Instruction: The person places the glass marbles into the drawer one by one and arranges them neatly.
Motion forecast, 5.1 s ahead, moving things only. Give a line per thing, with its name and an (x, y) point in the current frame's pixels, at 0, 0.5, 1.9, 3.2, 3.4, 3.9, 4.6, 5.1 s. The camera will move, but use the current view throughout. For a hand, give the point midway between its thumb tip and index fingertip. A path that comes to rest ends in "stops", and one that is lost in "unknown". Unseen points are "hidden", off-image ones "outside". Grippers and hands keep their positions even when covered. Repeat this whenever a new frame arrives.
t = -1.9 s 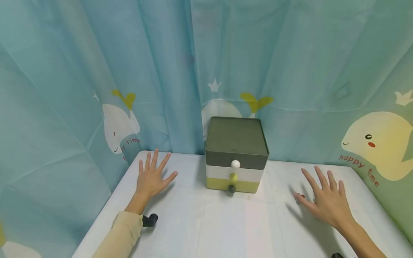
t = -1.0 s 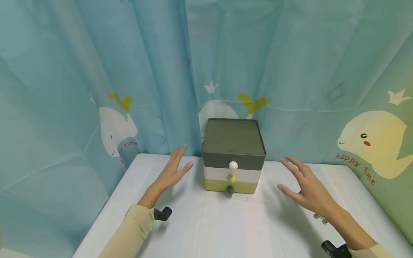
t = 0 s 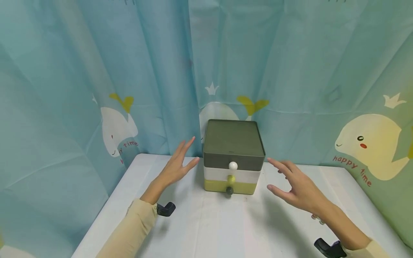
dark green drawer with white knob: (234, 161) (234, 161) (235, 161) (235, 162) (235, 163) (236, 167) (236, 172) (236, 175)
left hand: (196, 149) (203, 144) (207, 143) stops
right hand: (270, 175) (253, 175) (232, 167) (233, 171) (233, 174) (233, 182) (234, 194) (235, 200)

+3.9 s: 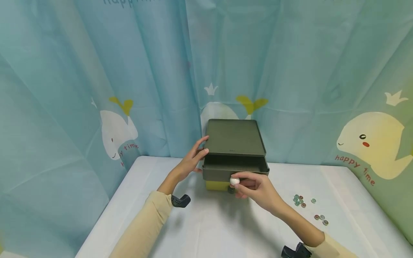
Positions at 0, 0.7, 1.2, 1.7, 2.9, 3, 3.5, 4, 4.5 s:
dark green drawer with white knob: (236, 168) (236, 173) (236, 176) (237, 179) stops
right hand: (233, 183) (234, 196) (235, 202) (236, 209) (237, 210) (237, 210) (250, 221) (271, 228) (292, 208)

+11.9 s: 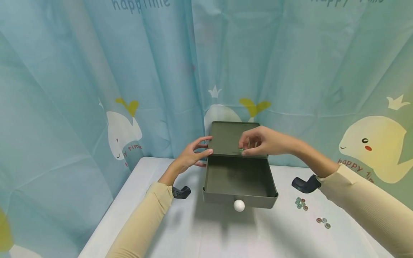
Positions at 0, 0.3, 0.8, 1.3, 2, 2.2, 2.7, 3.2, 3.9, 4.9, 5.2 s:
green glass marble: (241, 150) (228, 156) (216, 166) (215, 170) (214, 188) hidden hidden hidden hidden hidden hidden
right hand: (243, 153) (229, 159) (216, 170) (216, 173) (214, 171) (214, 171) (217, 168) (229, 167) (256, 165) (294, 169) (298, 173)

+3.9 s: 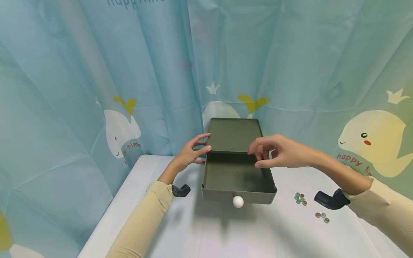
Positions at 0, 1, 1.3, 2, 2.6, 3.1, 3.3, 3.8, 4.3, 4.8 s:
right hand: (254, 162) (292, 166) (297, 169) (303, 179) (305, 187) (304, 194) (304, 195) (303, 197) stops

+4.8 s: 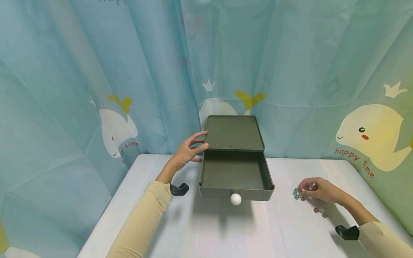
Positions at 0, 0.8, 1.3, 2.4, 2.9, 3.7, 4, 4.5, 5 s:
red glass marble: (300, 191) (301, 191) (303, 189) (305, 154) (305, 150) (295, 149) (287, 147) (270, 144) (247, 147)
right hand: (301, 194) (302, 193) (304, 192) (306, 158) (307, 154) (298, 153) (290, 150) (273, 148) (250, 150)

